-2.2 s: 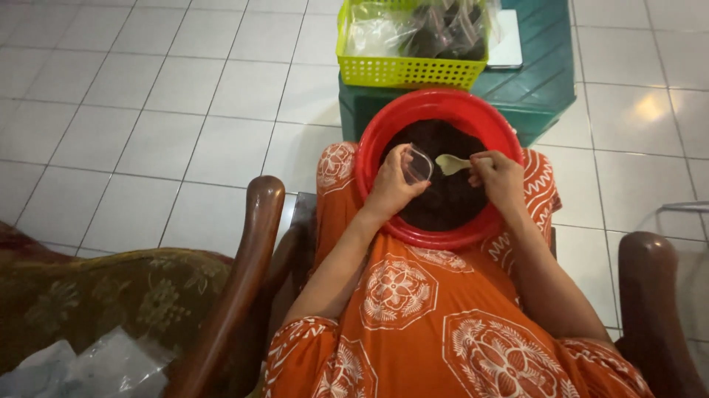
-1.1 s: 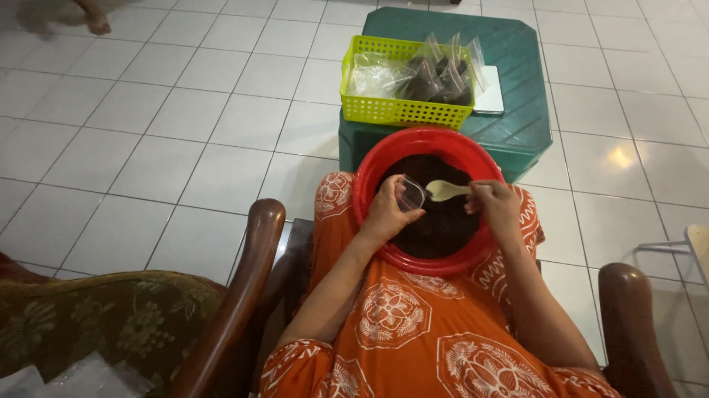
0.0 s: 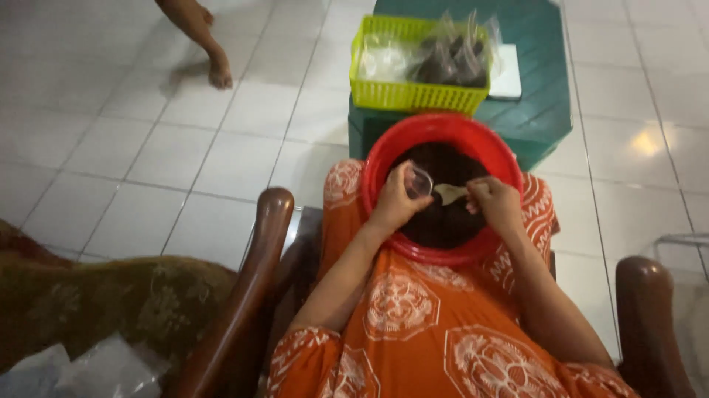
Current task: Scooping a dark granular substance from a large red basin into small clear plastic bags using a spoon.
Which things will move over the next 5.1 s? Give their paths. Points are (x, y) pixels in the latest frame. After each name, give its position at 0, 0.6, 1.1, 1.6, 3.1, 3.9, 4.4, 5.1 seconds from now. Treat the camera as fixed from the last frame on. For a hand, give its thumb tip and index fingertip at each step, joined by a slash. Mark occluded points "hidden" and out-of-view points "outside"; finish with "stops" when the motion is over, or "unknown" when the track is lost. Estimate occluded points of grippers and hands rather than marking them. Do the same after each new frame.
pale green plastic spoon: (460, 191) (455, 178) (476, 186) (474, 189) (468, 167) (476, 170) (462, 172) (463, 164)
right hand: (467, 187)/(465, 181) (471, 182)/(468, 172) (483, 187)/(481, 181) (488, 182)/(488, 184) (493, 171)/(490, 166) (498, 168)/(496, 175) (476, 175)/(472, 171) (486, 168)/(483, 163)

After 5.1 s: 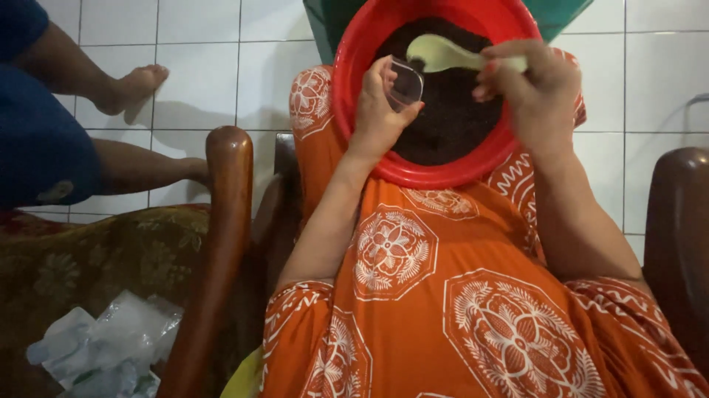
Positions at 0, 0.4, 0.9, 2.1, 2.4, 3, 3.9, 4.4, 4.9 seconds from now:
pale green plastic spoon: (463, 59) (461, 72) (479, 51) (462, 56) (465, 48) (471, 57) (462, 74) (456, 57) (451, 91)
right hand: (496, 60)/(491, 54) (478, 69)/(472, 68) (513, 48)/(504, 48) (495, 57)/(491, 52) (491, 51)/(487, 46) (499, 54)/(495, 51) (483, 61)/(479, 65) (479, 63)/(474, 50) (464, 85)/(458, 77)

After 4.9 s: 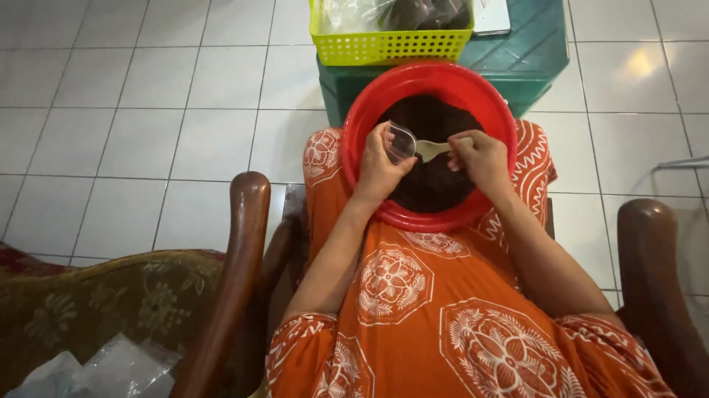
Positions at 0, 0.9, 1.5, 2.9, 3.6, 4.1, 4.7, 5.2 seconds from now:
pale green plastic spoon: (441, 148) (449, 135) (462, 117) (440, 127) (443, 150) (453, 122) (445, 141) (447, 148)
right hand: (451, 144)/(446, 138) (463, 136)/(458, 133) (488, 115)/(486, 122) (462, 133)/(455, 133) (458, 141)/(455, 144) (486, 118)/(484, 128) (464, 141)/(460, 138) (470, 141)/(464, 140)

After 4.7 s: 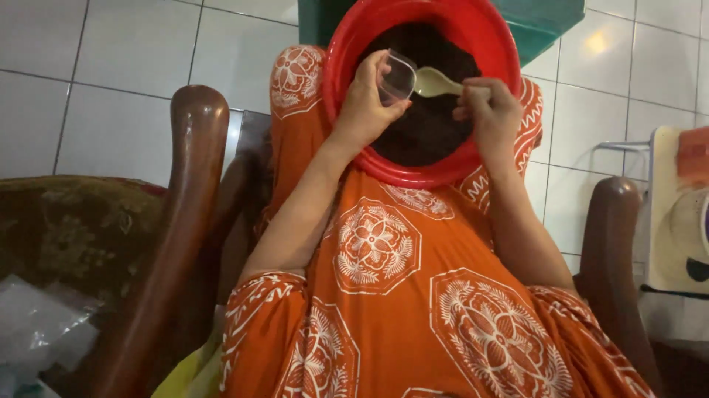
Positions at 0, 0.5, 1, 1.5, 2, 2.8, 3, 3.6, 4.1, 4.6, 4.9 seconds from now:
pale green plastic spoon: (450, 86) (450, 95) (460, 69) (447, 104) (481, 70) (444, 102) (458, 92) (471, 66) (442, 101) (481, 65) (468, 64)
right hand: (472, 90)/(467, 85) (479, 91)/(470, 89) (488, 78)/(485, 71) (465, 101)/(460, 100) (513, 70)/(511, 74) (461, 97)/(455, 98) (484, 87)/(478, 87) (493, 79)/(492, 74) (458, 102)/(453, 97) (512, 67)/(505, 67) (491, 77)/(488, 72)

